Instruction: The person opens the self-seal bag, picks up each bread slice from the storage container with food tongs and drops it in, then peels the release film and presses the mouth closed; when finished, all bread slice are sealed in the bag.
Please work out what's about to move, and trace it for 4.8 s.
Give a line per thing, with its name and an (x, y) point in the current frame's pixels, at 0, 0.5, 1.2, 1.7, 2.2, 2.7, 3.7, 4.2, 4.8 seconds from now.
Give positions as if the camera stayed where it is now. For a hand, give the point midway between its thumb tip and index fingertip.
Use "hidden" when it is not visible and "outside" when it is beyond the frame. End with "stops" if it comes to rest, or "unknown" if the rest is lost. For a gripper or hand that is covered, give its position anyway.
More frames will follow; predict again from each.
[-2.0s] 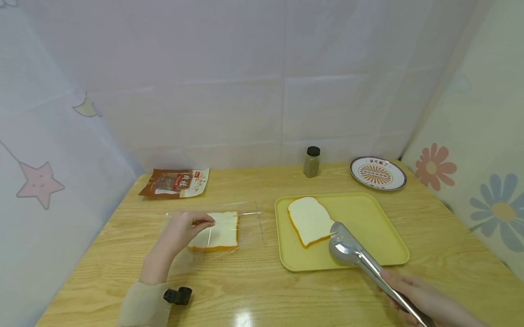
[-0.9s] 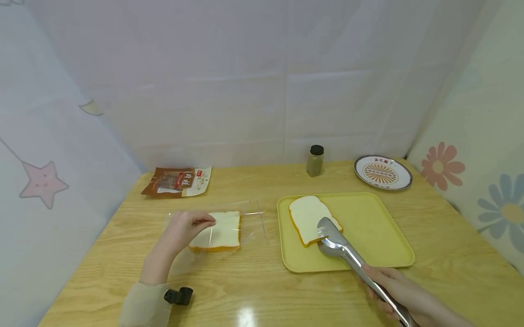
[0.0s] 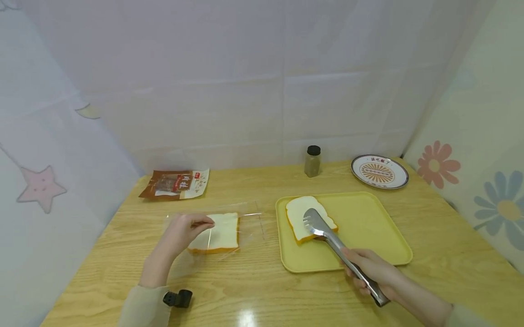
metal food tongs: (341, 251) (338, 246) (342, 248) (351, 243) (356, 239) (360, 237) (336, 226) (331, 221) (323, 222)
white bread slice: (310, 219) (311, 219) (312, 220) (316, 217) (321, 216) (321, 215) (293, 217) (288, 217) (279, 223)
right hand: (334, 259) (329, 252) (333, 252) (343, 247) (350, 244) (354, 243) (331, 232) (327, 227) (319, 226)

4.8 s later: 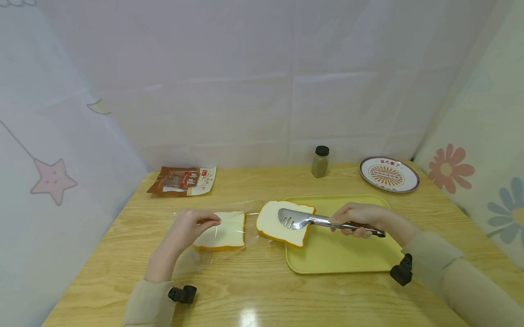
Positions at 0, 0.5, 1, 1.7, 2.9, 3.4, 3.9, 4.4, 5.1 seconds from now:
metal food tongs: (329, 223) (326, 216) (314, 219) (305, 220) (296, 219) (297, 219) (295, 220) (291, 222) (283, 220)
white bread slice: (285, 223) (283, 223) (272, 228) (263, 227) (254, 228) (256, 228) (254, 230) (250, 230) (242, 230)
right hand: (325, 228) (323, 220) (312, 222) (304, 223) (296, 223) (296, 221) (294, 223) (289, 224) (282, 223)

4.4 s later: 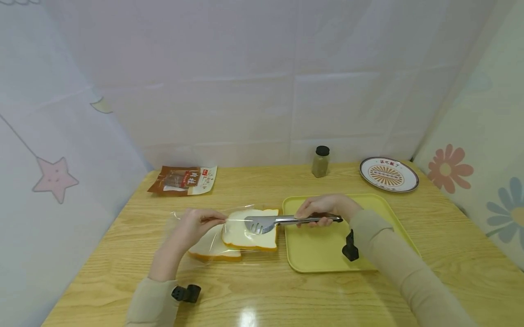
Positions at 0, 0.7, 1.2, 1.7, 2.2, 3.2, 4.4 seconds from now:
metal food tongs: (292, 221) (283, 220) (278, 221) (274, 221) (268, 221) (267, 219) (305, 212)
white bread slice: (251, 229) (243, 228) (237, 230) (234, 230) (228, 229) (226, 227) (224, 224)
left hand: (218, 221) (220, 222) (221, 220) (222, 220) (224, 218) (219, 213) (216, 210)
right hand: (290, 223) (283, 222) (276, 223) (273, 224) (266, 225) (264, 222) (302, 216)

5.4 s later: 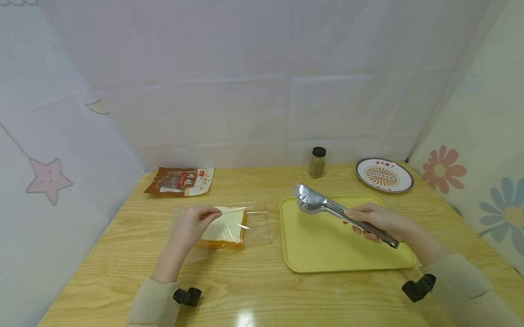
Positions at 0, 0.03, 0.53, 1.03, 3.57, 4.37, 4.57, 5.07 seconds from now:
metal food tongs: (342, 213) (344, 214) (383, 215) (429, 220) (434, 223) (440, 227) stops
right hand: (340, 220) (342, 220) (378, 220) (422, 224) (433, 220) (337, 196) (316, 203) (273, 223)

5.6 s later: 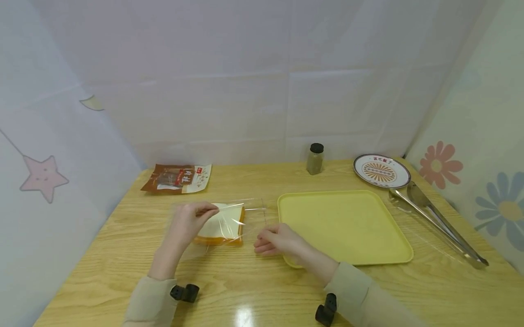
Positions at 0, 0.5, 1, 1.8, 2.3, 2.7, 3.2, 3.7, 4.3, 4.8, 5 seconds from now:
white bread slice: (219, 222) (219, 222) (219, 222) (219, 222) (219, 222) (219, 222) (224, 217) (229, 218) (237, 204) (241, 202) (241, 198)
white bread slice: (219, 243) (219, 243) (219, 243) (219, 243) (219, 243) (219, 243) hidden hidden (244, 183) (243, 176) (242, 170)
clear self-seal bag: (220, 223) (220, 223) (219, 224) (220, 223) (222, 224) (222, 223) (228, 217) (233, 212) (241, 194) (241, 189) (241, 181)
left hand: (211, 211) (213, 213) (215, 214) (224, 201) (237, 195) (238, 199) (232, 187) (219, 174) (200, 172) (199, 169) (192, 163)
right hand: (251, 237) (245, 236) (240, 235) (239, 238) (239, 239) (242, 235) (253, 221) (265, 204) (270, 179) (266, 164) (269, 157)

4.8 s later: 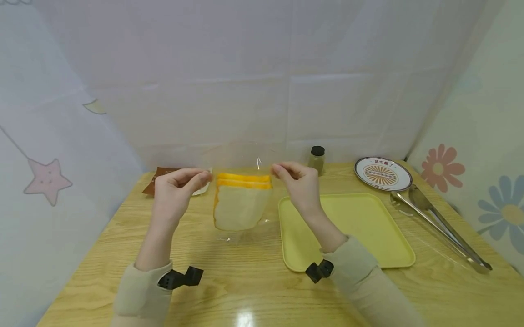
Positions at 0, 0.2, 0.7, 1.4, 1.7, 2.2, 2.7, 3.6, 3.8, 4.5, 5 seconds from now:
white bread slice: (242, 205) (241, 201) (240, 211) (236, 223) (236, 227) (241, 229) (243, 230) stops
white bread slice: (244, 179) (243, 173) (239, 183) (237, 197) (236, 201) (241, 204) (243, 206) (244, 207) stops
clear self-seal bag: (242, 192) (242, 184) (239, 192) (236, 205) (236, 206) (241, 209) (242, 208) stops
left hand: (200, 172) (193, 166) (185, 171) (184, 186) (186, 188) (191, 191) (195, 184) stops
right hand: (266, 167) (270, 160) (276, 160) (271, 177) (270, 178) (273, 180) (274, 179) (278, 178) stops

